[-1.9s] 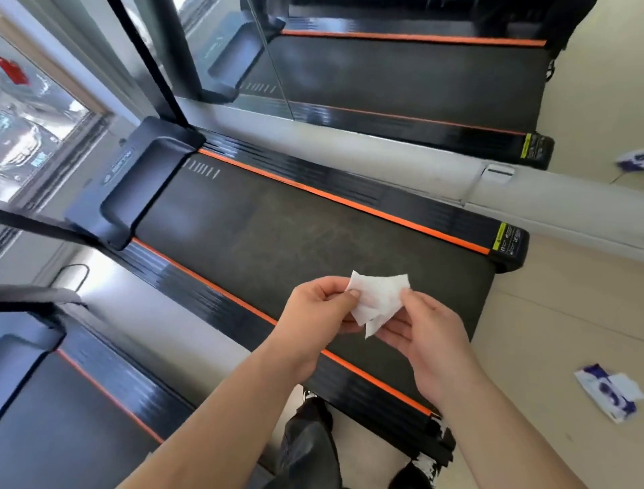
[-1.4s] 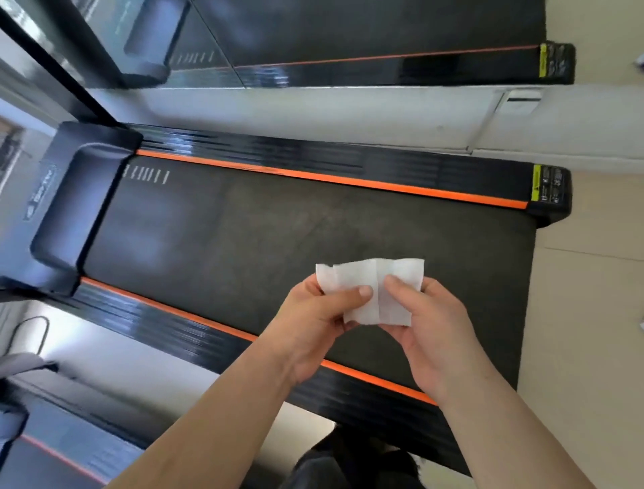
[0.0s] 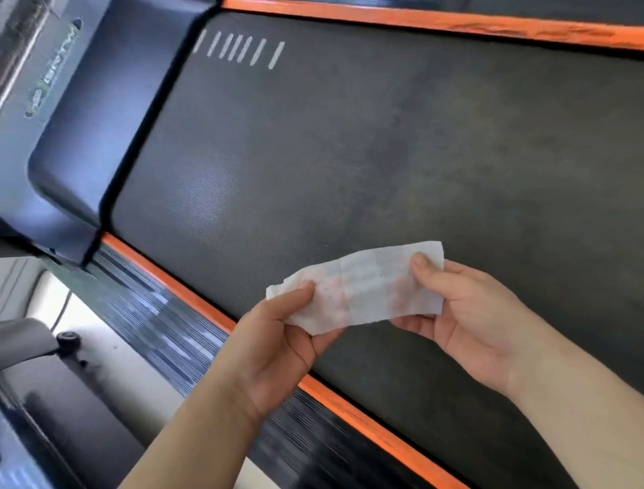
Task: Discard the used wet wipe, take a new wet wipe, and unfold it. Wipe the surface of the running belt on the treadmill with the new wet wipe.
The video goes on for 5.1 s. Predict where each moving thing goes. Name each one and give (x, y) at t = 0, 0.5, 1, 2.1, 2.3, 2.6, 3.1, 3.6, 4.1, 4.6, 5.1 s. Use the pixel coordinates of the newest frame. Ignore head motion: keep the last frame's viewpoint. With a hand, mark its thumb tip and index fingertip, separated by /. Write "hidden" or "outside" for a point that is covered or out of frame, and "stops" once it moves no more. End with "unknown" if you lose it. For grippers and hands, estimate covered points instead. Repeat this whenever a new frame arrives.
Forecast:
white wet wipe: (327, 294) (257, 238) (241, 261) (199, 176) (187, 164) (138, 177) (58, 160) (151, 219) (153, 193) (136, 211) (128, 197)
white wet wipe: (387, 281) (306, 227) (313, 260) (246, 178) (241, 152) (254, 165) (158, 124) (171, 229) (182, 203) (165, 239) (152, 228)
left hand: (316, 292)/(334, 279) (248, 234)/(260, 227) (224, 248)/(245, 243) (184, 169)/(202, 164) (167, 166)/(187, 157) (134, 174)/(148, 164) (81, 172)/(94, 178) (143, 239)/(152, 221) (170, 214)/(169, 182) (144, 238)/(157, 200) (149, 224)/(155, 190)
right hand: (416, 260)/(393, 263) (313, 208)/(300, 215) (305, 225)/(316, 240) (243, 136)/(246, 150) (237, 122)/(249, 129) (248, 127)/(260, 139) (162, 148)/(169, 151) (154, 246)/(186, 243) (154, 227)/(186, 194) (147, 276)/(171, 240) (136, 251)/(163, 218)

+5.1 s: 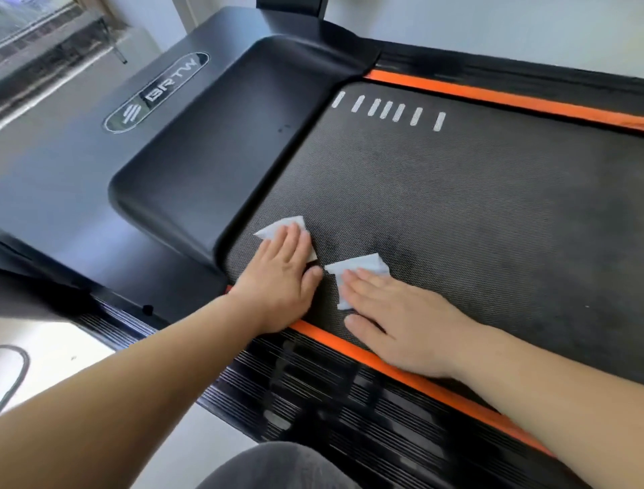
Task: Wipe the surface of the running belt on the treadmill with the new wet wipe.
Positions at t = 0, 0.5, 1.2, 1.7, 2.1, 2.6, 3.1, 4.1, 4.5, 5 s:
white wet wipe: (288, 236) (348, 258) (285, 257) (284, 258) (296, 248) (294, 249) (261, 231) (285, 254) (378, 304) (379, 296)
white wet wipe: (356, 276) (397, 304) (349, 285) (376, 275) (380, 261) (382, 264) (346, 241) (424, 271) (453, 321) (473, 283)
left hand: (326, 274)/(316, 231) (365, 305)/(370, 257) (326, 298)/(309, 257) (311, 287)/(295, 248) (318, 277)/(316, 243) (319, 278)/(325, 254) (307, 252)/(285, 222) (313, 276)/(319, 249) (359, 333)/(404, 307) (372, 308)/(375, 275)
right hand: (355, 307)/(348, 266) (372, 347)/(373, 298) (329, 337)/(324, 297) (339, 315)/(355, 264) (341, 291)/(353, 272) (367, 288)/(372, 293) (322, 279)/(323, 242) (410, 299)/(399, 285) (456, 358)/(442, 356) (450, 319)/(445, 281)

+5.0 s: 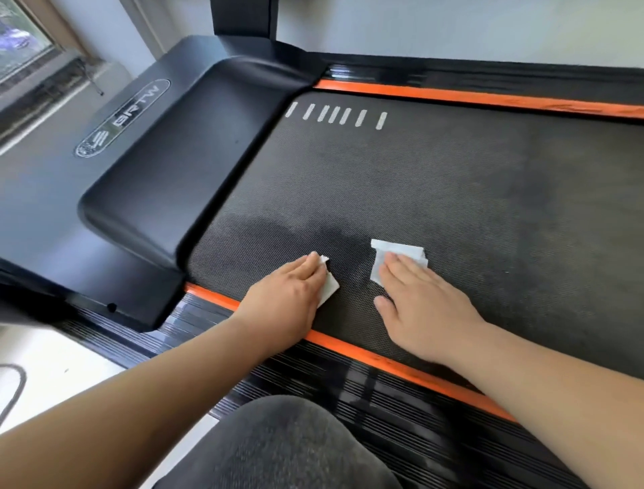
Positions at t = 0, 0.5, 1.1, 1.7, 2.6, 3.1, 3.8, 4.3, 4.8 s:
white wet wipe: (322, 281) (307, 265) (335, 283) (332, 287) (357, 258) (378, 276) (394, 301) (389, 319) (374, 321)
white wet wipe: (397, 261) (398, 257) (387, 323) (386, 320) (444, 267) (451, 270) (439, 278) (417, 327) (434, 340)
left hand: (314, 292)/(318, 263) (318, 304)/(320, 263) (322, 313)/(347, 289) (331, 321)/(345, 297) (364, 303)/(373, 264) (376, 321)/(392, 291) (387, 308)/(388, 310) (383, 320)/(382, 320) (387, 311)/(371, 298)
right hand: (377, 294)/(377, 263) (386, 298)/(378, 282) (399, 371)/(369, 334) (386, 374)/(379, 337) (416, 319)/(414, 273) (430, 305)/(427, 277) (428, 325)/(428, 315) (426, 353)/(436, 351) (418, 311)/(434, 309)

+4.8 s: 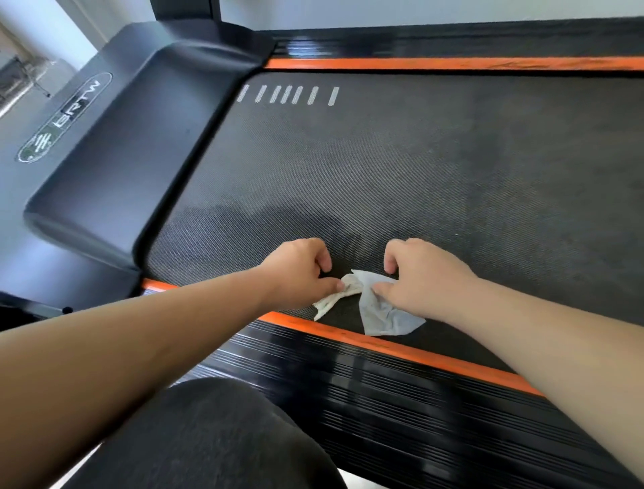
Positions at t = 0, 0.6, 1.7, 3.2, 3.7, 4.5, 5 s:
white wet wipe: (334, 294) (337, 259) (319, 206) (298, 194) (298, 194) (302, 193) (297, 184)
white wet wipe: (387, 305) (394, 262) (392, 254) (399, 240) (414, 230) (395, 205) (381, 186)
left hand: (344, 283)/(329, 272) (329, 240)/(342, 235) (280, 170)/(288, 167) (393, 261)/(393, 257) (343, 225)/(362, 227) (330, 228)/(336, 197) (335, 217)/(337, 186)
right hand: (373, 280)/(387, 276) (395, 233)/(389, 206) (330, 206)/(331, 202) (388, 221)/(394, 216) (477, 204)/(465, 199) (355, 229)/(364, 194) (339, 205)/(348, 182)

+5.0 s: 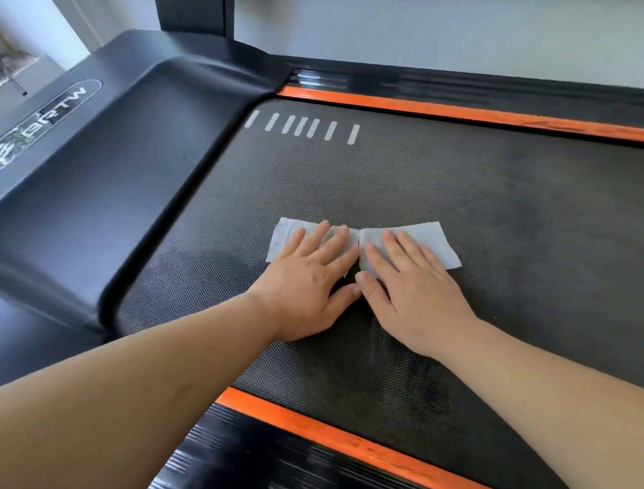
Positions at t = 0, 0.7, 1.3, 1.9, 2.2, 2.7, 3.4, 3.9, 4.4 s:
white wet wipe: (313, 242) (257, 233) (230, 247) (259, 239) (270, 244) (232, 193) (265, 234) (285, 203) (272, 195)
white wet wipe: (409, 249) (380, 245) (401, 249) (360, 254) (382, 244) (349, 207) (381, 240) (385, 211) (354, 193)
left hand: (359, 287)/(357, 245) (295, 256)/(292, 221) (282, 263)/(277, 230) (289, 256)/(295, 226) (309, 264)/(309, 228) (270, 206)/(266, 181) (288, 253)/(287, 220) (323, 227)/(321, 198) (291, 211)/(288, 185)
right hand: (366, 275)/(370, 240) (340, 264)/(342, 233) (345, 258)/(354, 230) (320, 286)/(311, 255) (327, 264)/(327, 235) (319, 226)/(311, 204) (367, 263)/(354, 236) (353, 232)/(345, 210) (319, 214)/(313, 195)

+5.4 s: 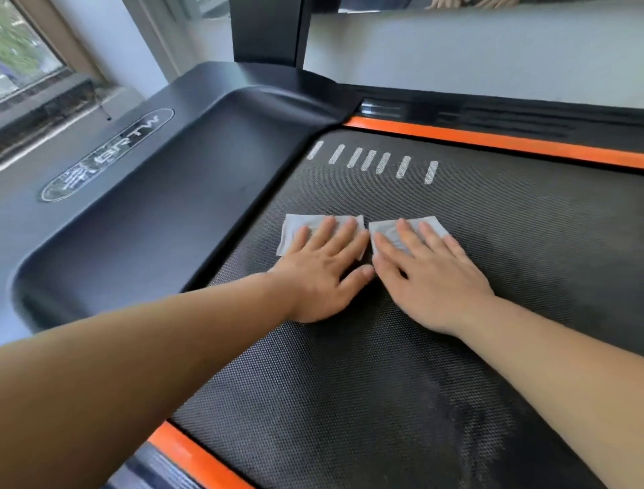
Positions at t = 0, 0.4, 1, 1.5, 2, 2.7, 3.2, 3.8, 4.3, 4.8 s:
white wet wipe: (322, 235) (342, 212) (311, 199) (312, 183) (321, 192) (331, 153) (332, 141) (394, 191) (436, 237) (433, 232)
white wet wipe: (409, 238) (419, 216) (413, 214) (418, 190) (411, 193) (391, 165) (409, 158) (444, 168) (509, 189) (511, 175)
left hand: (360, 261)/(358, 225) (370, 234)/(374, 204) (359, 222)/(356, 194) (343, 198)/(346, 177) (357, 212)/(357, 187) (352, 168)/(358, 152) (352, 154)/(353, 135) (425, 223)/(430, 196) (467, 271)/(476, 209) (465, 268)/(452, 235)
right hand: (381, 249)/(380, 223) (380, 244)/(383, 215) (377, 230)/(386, 205) (384, 205)/(392, 188) (382, 215)/(396, 191) (369, 183)/(380, 162) (399, 170)/(418, 147) (466, 140)/(438, 160) (506, 191)/(517, 170) (513, 187)/(501, 203)

